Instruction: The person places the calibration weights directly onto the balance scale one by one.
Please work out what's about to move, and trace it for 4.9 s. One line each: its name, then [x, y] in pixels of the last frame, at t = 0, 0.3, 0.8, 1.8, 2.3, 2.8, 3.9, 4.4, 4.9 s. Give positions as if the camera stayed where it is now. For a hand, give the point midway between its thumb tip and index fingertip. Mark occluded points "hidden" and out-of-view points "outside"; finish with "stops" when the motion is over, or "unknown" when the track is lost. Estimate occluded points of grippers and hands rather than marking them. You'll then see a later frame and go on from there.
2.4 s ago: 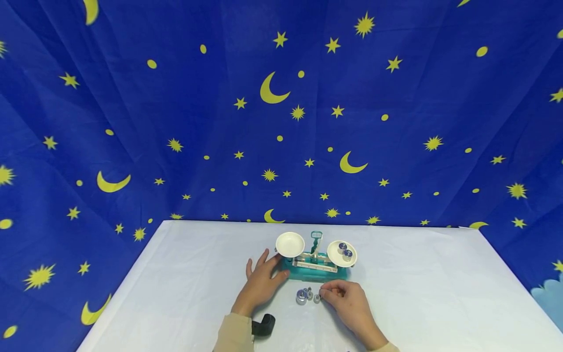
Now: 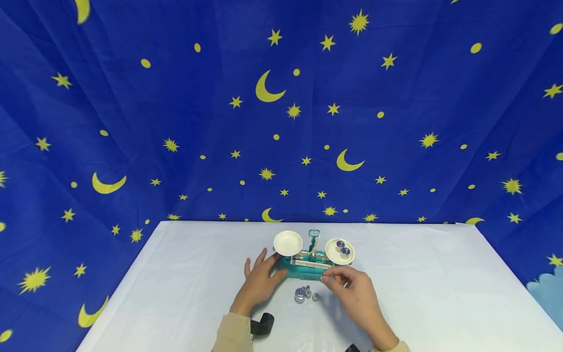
small silver calibration weight: [321, 280] [323, 278] [326, 272] [329, 261] [331, 255] [330, 251] stops
right hand: [322, 279] [323, 277] [326, 271] [329, 260] [329, 254] [328, 251] [329, 246] stops

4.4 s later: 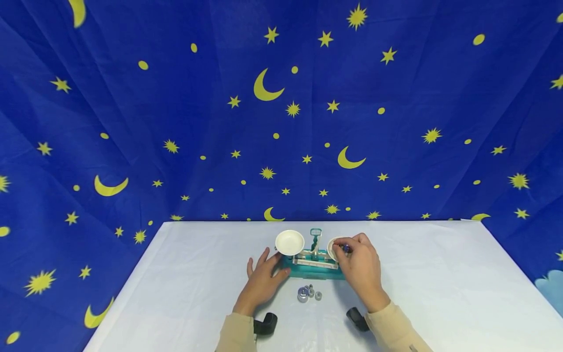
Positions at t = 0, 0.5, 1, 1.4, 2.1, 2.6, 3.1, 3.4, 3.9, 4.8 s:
right hand: [334, 245] [333, 247] [328, 254] [326, 262] [320, 275] [319, 281] [318, 289] [318, 292] stops

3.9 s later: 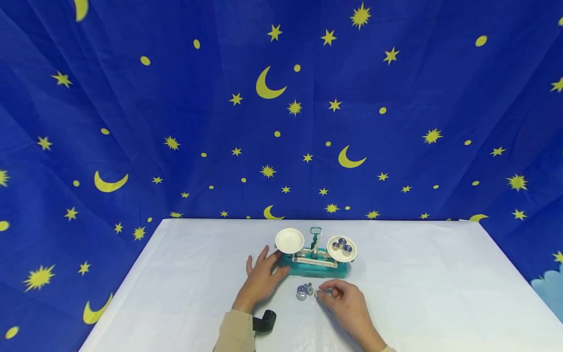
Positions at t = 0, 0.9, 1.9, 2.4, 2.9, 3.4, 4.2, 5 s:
small silver calibration weight: [317, 293] [316, 294] [317, 294] [316, 293] [316, 292] [317, 288] [320, 282] [323, 273]
right hand: [316, 293] [316, 294] [314, 294] [315, 293] [316, 291] [317, 288] [320, 283] [323, 273]

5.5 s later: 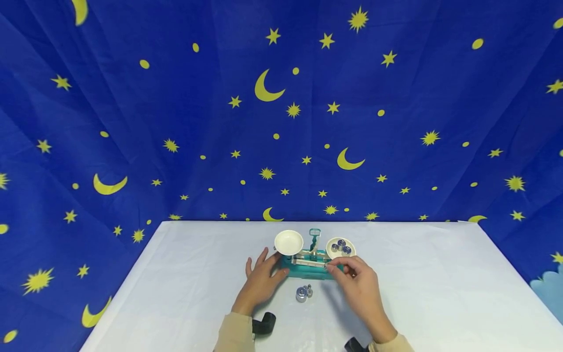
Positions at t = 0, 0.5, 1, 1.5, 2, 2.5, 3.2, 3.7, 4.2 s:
small silver calibration weight: [326, 267] [330, 261] [335, 256] [336, 256] [338, 255] [338, 254] [338, 253] [338, 254] hidden
right hand: [326, 267] [330, 261] [334, 258] [336, 256] [337, 255] [339, 254] [339, 253] [337, 253] [324, 257]

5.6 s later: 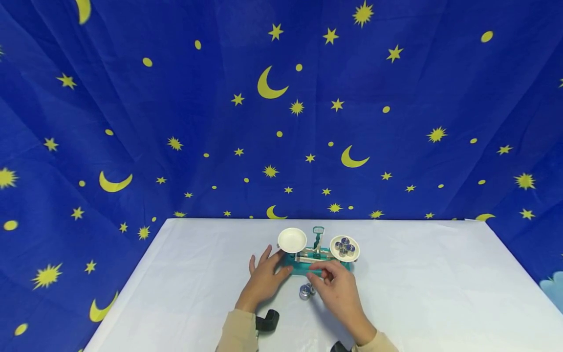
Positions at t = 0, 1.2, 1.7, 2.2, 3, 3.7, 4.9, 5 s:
large silver calibration weight: [304, 292] [304, 292] [304, 292] [303, 292] [304, 292] [303, 292] [303, 279] [302, 277]
right hand: [306, 272] [302, 285] [301, 289] [301, 292] [301, 292] [302, 291] [300, 278] [300, 276]

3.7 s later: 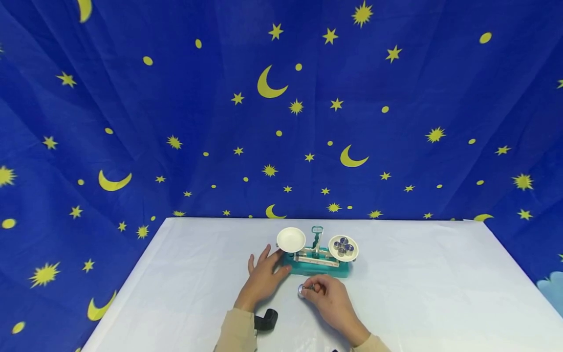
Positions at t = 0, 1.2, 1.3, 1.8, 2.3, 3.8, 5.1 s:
large silver calibration weight: [302, 291] [302, 279] [301, 277] [297, 269] [294, 261] [286, 241] [283, 238]
right hand: [301, 290] [299, 277] [299, 275] [296, 270] [291, 262] [283, 240] [279, 236]

